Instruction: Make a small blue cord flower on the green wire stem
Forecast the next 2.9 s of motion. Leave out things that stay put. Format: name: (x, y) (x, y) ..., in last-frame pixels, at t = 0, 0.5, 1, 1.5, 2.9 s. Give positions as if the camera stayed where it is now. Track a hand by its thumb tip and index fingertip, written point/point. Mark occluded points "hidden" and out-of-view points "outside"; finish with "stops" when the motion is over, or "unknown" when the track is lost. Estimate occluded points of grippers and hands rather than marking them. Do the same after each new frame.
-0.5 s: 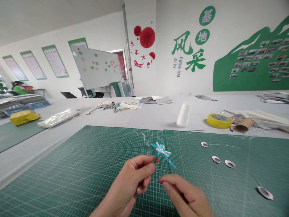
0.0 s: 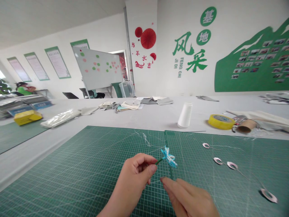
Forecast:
blue beaded cord flower on green wire stem: (167, 157) (174, 169) (182, 187) (182, 199) (147, 142)
left hand: (156, 165)/(159, 164) (155, 171)/(166, 173) (160, 186)/(177, 184) (156, 182)/(174, 193) (142, 151)/(141, 148)

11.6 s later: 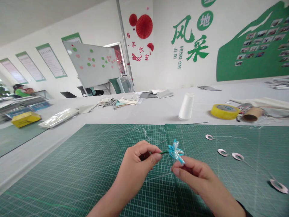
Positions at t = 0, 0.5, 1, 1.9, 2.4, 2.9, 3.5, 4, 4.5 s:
blue beaded cord flower on green wire stem: (174, 151) (170, 148) (179, 172) (183, 163) (170, 149) (183, 179) (197, 188) (172, 150) (176, 160)
left hand: (160, 155)/(162, 157) (153, 151)/(161, 152) (160, 161)/(170, 167) (165, 161)/(170, 165) (154, 152)/(160, 154) (166, 167)/(174, 175) (175, 178)/(180, 180) (159, 156)/(162, 156) (159, 159)/(164, 164)

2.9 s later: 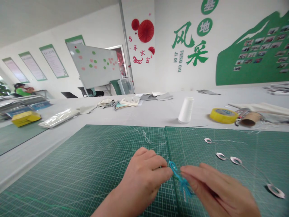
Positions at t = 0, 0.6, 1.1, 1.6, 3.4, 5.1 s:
blue beaded cord flower on green wire stem: (182, 181) (194, 190) (171, 153) (175, 162) (178, 167) (177, 165)
left hand: (165, 169)/(173, 177) (174, 180)/(178, 181) (159, 158)/(161, 158) (159, 161)/(163, 166) (164, 165)/(167, 172) (160, 162)/(166, 167)
right hand: (188, 176)/(181, 174) (176, 165)/(179, 172) (166, 174)/(173, 186) (179, 183)/(171, 183) unknown

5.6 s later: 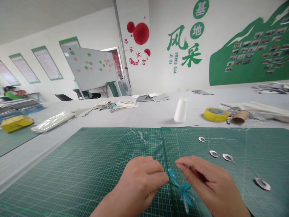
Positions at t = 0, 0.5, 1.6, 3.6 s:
blue beaded cord flower on green wire stem: (182, 190) (189, 188) (171, 167) (172, 166)
left hand: (161, 176)/(167, 187) (167, 178)/(171, 181) (155, 164)/(161, 168) (155, 165)/(161, 169)
right hand: (180, 167)/(175, 169) (168, 169)/(173, 176) (177, 179)/(171, 179) (178, 181)/(169, 174)

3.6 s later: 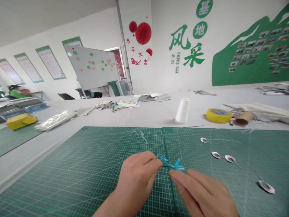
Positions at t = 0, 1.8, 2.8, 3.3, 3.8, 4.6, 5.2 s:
blue beaded cord flower on green wire stem: (174, 166) (175, 169) (171, 154) (167, 149) (173, 165) (184, 176) (168, 151)
left hand: (157, 165)/(163, 169) (157, 166)/(164, 171) (158, 161)/(159, 162) (155, 156)/(155, 157) (155, 162)/(161, 167) (165, 174)/(165, 176) (156, 159)/(154, 160)

